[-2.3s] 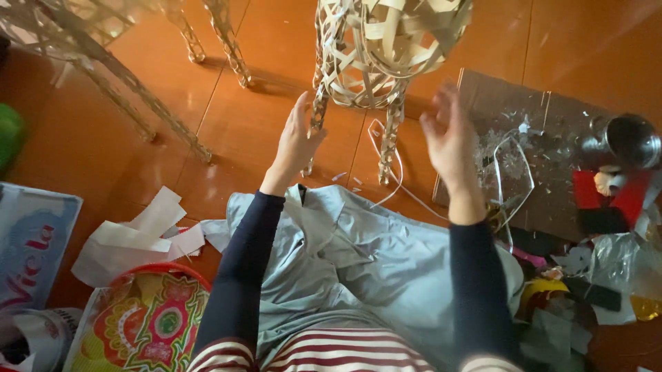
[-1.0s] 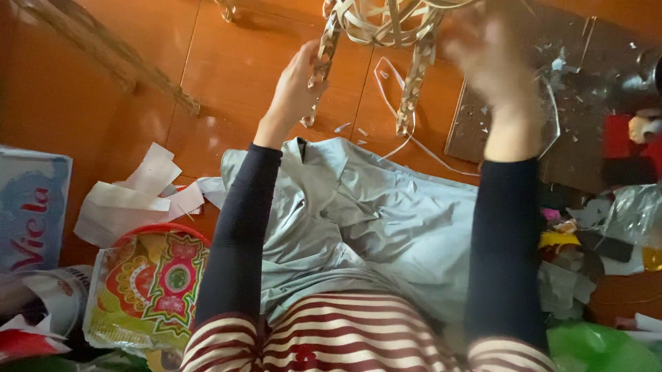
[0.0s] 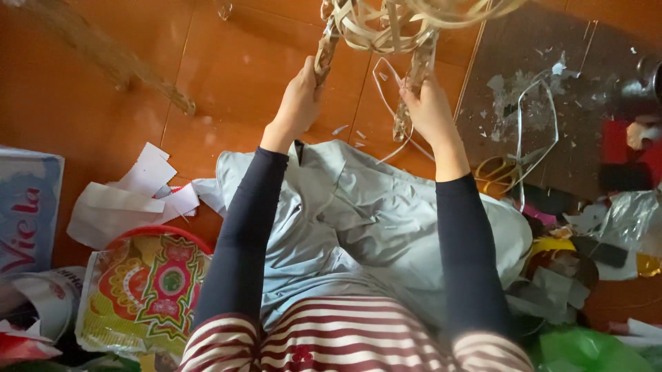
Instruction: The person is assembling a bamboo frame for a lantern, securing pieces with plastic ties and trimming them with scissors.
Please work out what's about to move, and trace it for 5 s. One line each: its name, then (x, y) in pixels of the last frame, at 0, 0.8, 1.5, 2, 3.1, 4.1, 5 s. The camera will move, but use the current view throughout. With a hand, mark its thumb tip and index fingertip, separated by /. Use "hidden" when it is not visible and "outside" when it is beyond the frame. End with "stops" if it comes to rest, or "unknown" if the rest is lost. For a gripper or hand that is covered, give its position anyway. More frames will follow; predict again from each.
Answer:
woven bamboo animal frame: (385, 23) (384, 25) (349, 1) (349, 1) (349, 1) (349, 1) outside
white plastic tie strip: (387, 103) (387, 103) (413, 112) (430, 155) (388, 189) (385, 166) (370, 84)
left hand: (317, 86)/(318, 69) (320, 92)/(315, 59) (263, 152)/(261, 152) (387, 201)/(392, 171) (335, 204)/(335, 201) (347, 183)/(347, 181) (351, 47)/(356, 33)
right hand: (401, 87)/(409, 77) (400, 97)/(409, 82) (428, 145)/(430, 145) (430, 193)/(425, 186) (412, 187)/(412, 183) (377, 181)/(378, 172) (357, 90)/(363, 99)

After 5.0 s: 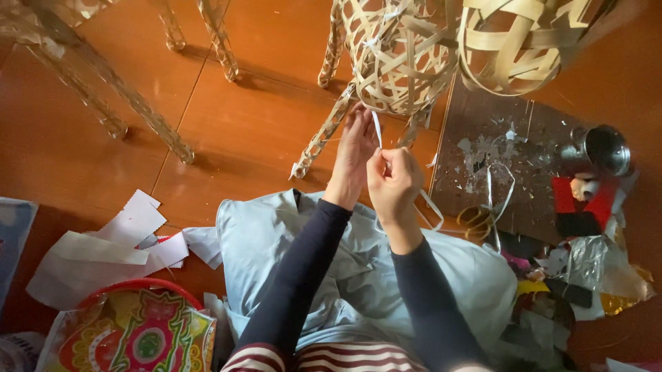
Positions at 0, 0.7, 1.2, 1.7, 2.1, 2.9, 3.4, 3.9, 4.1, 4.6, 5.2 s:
woven bamboo animal frame: (414, 52) (426, 51) (431, 49) (424, 49) (415, 47) (418, 51) (417, 56) (417, 53) (416, 53) (422, 54) (416, 53)
left hand: (360, 115)/(364, 104) (362, 111)/(373, 101) (361, 111)/(376, 102) (361, 110)/(376, 108) (359, 109)/(367, 109) (358, 116)/(366, 113) (362, 114)/(371, 112) (363, 117)/(370, 114) (364, 122)/(373, 115) (370, 126)/(377, 120) (359, 122)/(371, 122)
right hand: (377, 150)/(384, 157) (370, 151)/(377, 159) (373, 149)/(379, 161) (373, 152)/(379, 164) (382, 155)/(386, 168) (381, 156)/(381, 160) (377, 152)/(382, 161) (372, 156)/(378, 164) (376, 155)/(381, 160) (373, 151)/(373, 154) (371, 149)/(370, 153)

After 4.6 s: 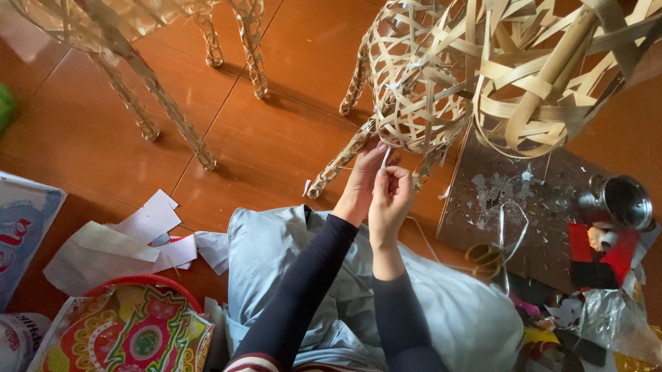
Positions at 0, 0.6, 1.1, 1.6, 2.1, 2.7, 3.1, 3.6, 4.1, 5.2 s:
woven bamboo animal frame: (432, 85) (426, 82) (416, 82) (408, 78) (425, 73) (446, 63) (448, 63) (452, 67) (448, 75) (448, 83)
white plastic tie strip: (385, 163) (379, 161) (372, 162) (372, 159) (394, 151) (423, 124) (424, 119) (421, 124) (416, 127) (418, 140)
left hand: (382, 146)/(389, 141) (372, 142)/(384, 143) (368, 138)/(378, 135) (368, 141)/(373, 132) (381, 131)/(385, 118) (415, 114)/(422, 98) (410, 118)/(424, 111) (407, 119)/(421, 119) (408, 126)/(422, 128) (404, 134)/(408, 139)
right hand: (382, 171)/(382, 174) (381, 168)/(379, 172) (375, 169)/(372, 171) (378, 168)/(376, 171) (400, 163)/(399, 167) (422, 136)/(427, 145) (422, 125)/(428, 134) (419, 124)/(431, 134) (417, 131)/(431, 140) (411, 144)/(406, 154)

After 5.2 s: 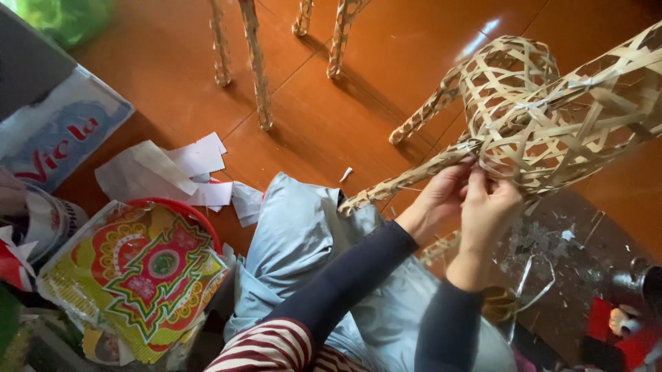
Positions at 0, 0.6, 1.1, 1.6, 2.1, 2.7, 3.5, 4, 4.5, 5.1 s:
woven bamboo animal frame: (533, 124) (521, 133) (521, 117) (512, 113) (511, 114) (506, 121) (479, 128) (484, 122) (489, 122) (504, 124)
white plastic tie strip: (484, 167) (471, 175) (471, 163) (455, 166) (441, 180) (432, 200) (405, 184) (407, 198) (410, 194) (413, 193)
left hand: (470, 159)/(472, 165) (462, 164)/(464, 176) (460, 162)/(469, 165) (429, 174)/(437, 172) (427, 177)/(431, 175) (433, 153)/(436, 138) (425, 152)/(423, 144) (421, 154)/(418, 151) (426, 151)/(426, 140) (424, 156)/(425, 147)
right hand: (478, 168)/(469, 175) (465, 171)/(462, 165) (469, 163)/(468, 157) (442, 170)/(475, 146) (449, 185)/(442, 181) (433, 167)/(430, 167) (441, 146)/(441, 145) (444, 141)/(443, 136) (441, 144)/(437, 142) (433, 153)/(436, 152)

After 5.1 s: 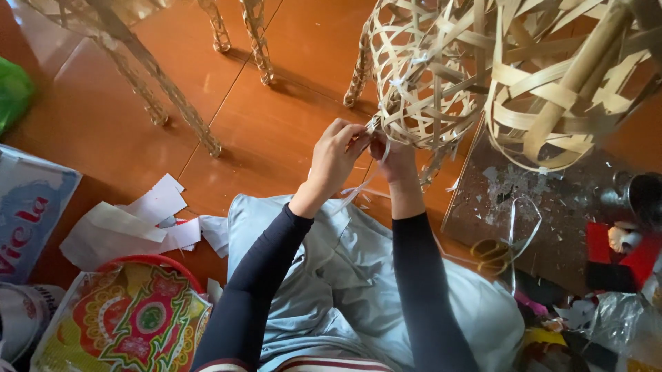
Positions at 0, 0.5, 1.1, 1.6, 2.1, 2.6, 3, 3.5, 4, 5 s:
woven bamboo animal frame: (437, 77) (434, 82) (428, 77) (430, 75) (440, 75) (462, 91) (480, 132) (471, 132) (456, 136) (458, 142)
white plastic tie strip: (370, 176) (369, 165) (371, 168) (371, 168) (379, 152) (429, 129) (419, 225) (403, 230) (420, 243) (380, 261)
left hand: (365, 138)/(363, 129) (363, 141)/(363, 132) (359, 143)/(364, 127) (357, 143)/(356, 139) (364, 153)/(363, 153) (421, 132)/(418, 130) (434, 184)/(436, 180) (426, 183)/(419, 177) (434, 194)/(440, 192) (414, 233)/(411, 229)
right hand: (380, 128)/(382, 126) (380, 128)/(379, 125) (378, 128)/(372, 127) (391, 133)/(377, 142) (380, 153)/(380, 152) (425, 149)/(434, 151) (473, 193)/(461, 177) (442, 206)/(451, 204) (462, 184)/(448, 178) (468, 216)/(462, 215)

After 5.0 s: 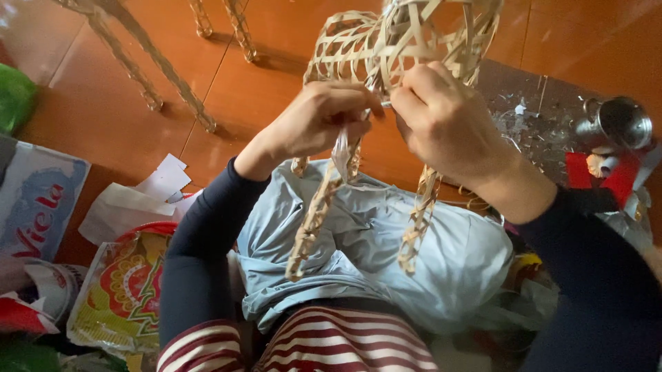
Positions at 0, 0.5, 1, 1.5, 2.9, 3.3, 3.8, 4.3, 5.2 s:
woven bamboo animal frame: (403, 57) (420, 81) (413, 94) (400, 90) (387, 90) (388, 86) (394, 82) (395, 90) (388, 44)
white plastic tie strip: (341, 150) (333, 175) (323, 178) (347, 163) (348, 149) (346, 180) (346, 186) (352, 144) (341, 136)
left hand: (364, 120)/(361, 115) (350, 151)/(356, 146) (344, 159)/(347, 153) (358, 138)/(359, 134) (341, 145)/(340, 112) (337, 140)/(335, 125) (350, 153)/(349, 146) (341, 192)/(338, 173) (339, 105)/(343, 79)
right hand: (406, 100)/(402, 100) (395, 154)/(384, 156) (407, 174)/(408, 174) (364, 170)/(358, 160) (343, 150)/(350, 135) (352, 148)/(345, 141) (364, 120)/(360, 122) (347, 158)/(351, 152) (397, 113)/(409, 104)

